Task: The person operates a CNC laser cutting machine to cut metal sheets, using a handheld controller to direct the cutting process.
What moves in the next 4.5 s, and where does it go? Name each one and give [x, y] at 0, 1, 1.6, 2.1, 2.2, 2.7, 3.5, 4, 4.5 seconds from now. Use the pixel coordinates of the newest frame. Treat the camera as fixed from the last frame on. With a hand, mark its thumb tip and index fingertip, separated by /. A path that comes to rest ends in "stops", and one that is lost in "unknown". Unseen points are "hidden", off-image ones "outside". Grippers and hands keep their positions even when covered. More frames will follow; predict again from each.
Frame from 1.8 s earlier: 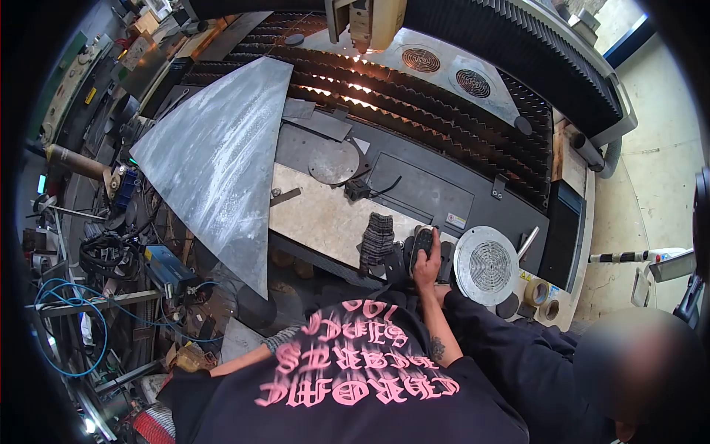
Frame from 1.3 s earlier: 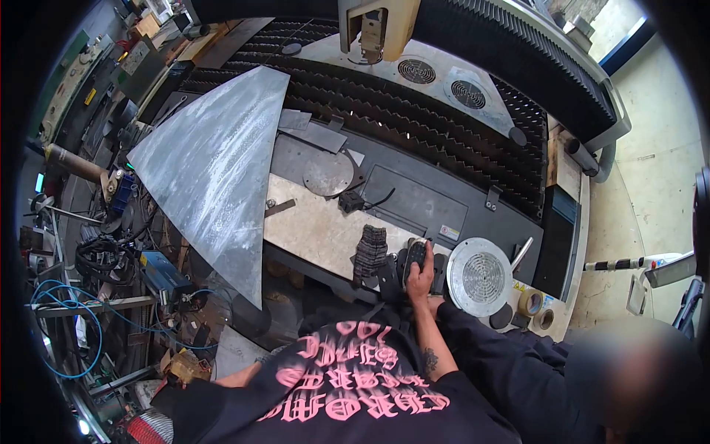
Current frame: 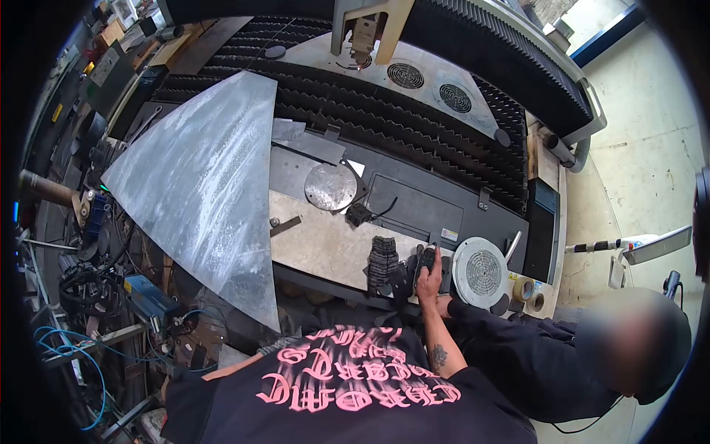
black and white handheld controller: [426, 263] [427, 266] [401, 202] [395, 182] [395, 182] [395, 180] [403, 178] [446, 196] [456, 256]
dirty dark knit work glove: hidden [306, 286] [346, 150] [356, 99] [355, 102] [356, 105] [376, 111] [341, 265] [349, 283]
right hand: [428, 267]/[438, 248] [427, 270]/[437, 252] [403, 205]/[411, 188] [396, 184]/[406, 174] [396, 182]/[407, 174] [397, 179]/[407, 176] [405, 179]/[415, 169] [458, 196]/[465, 174] [471, 253]/[479, 233]

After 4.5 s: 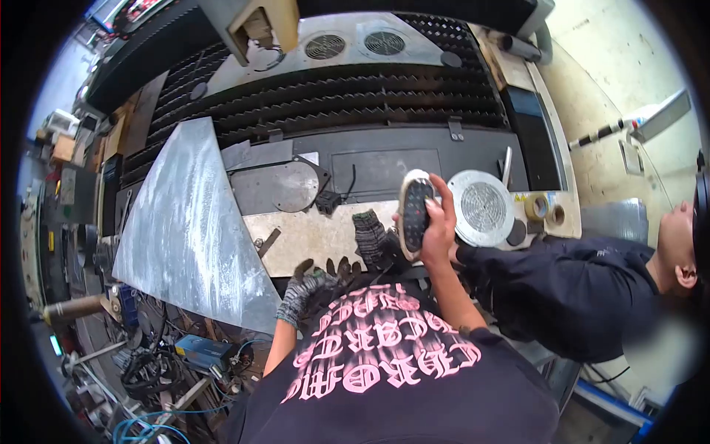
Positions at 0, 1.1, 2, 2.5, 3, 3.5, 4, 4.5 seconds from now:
black and white handheld controller: [415, 214] [407, 257] [413, 257] hidden hidden hidden hidden hidden
dirty dark knit work glove: [336, 274] [320, 243] [302, 227] [333, 274] [335, 270] [335, 265] stops
left hand: [321, 270]/[318, 264] [303, 249]/[304, 247] [280, 252]/[278, 239] [316, 254]/[320, 253] [312, 251]/[318, 249] stops
right hand: [431, 205]/[432, 178] [410, 247]/[410, 235] [413, 251]/[411, 236] [446, 319]/[445, 310] [427, 262]/[432, 282] stops

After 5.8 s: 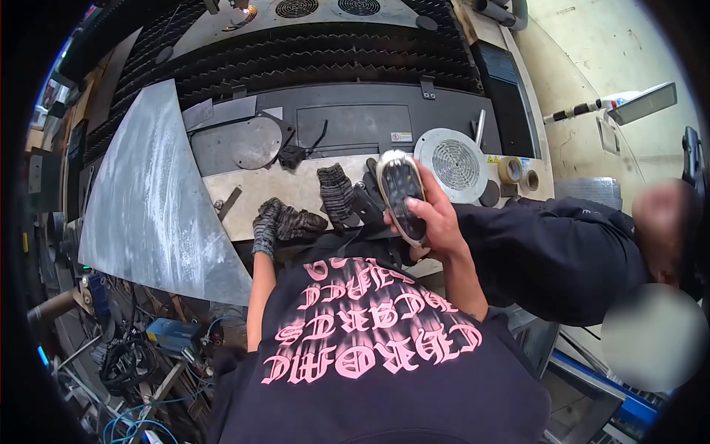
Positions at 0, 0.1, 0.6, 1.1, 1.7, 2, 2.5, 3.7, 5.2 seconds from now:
black and white handheld controller: [403, 198] [400, 187] [391, 177] [374, 164] [382, 173] [377, 193] [360, 235] [381, 197] [399, 195]
right hand: [409, 203]/[403, 164] [408, 194]/[404, 148] [397, 184]/[392, 140] [383, 162]/[378, 128] [395, 156]/[380, 142] [382, 181]/[378, 166] [365, 234]/[363, 219] [387, 193]/[388, 182] [405, 184]/[403, 179]

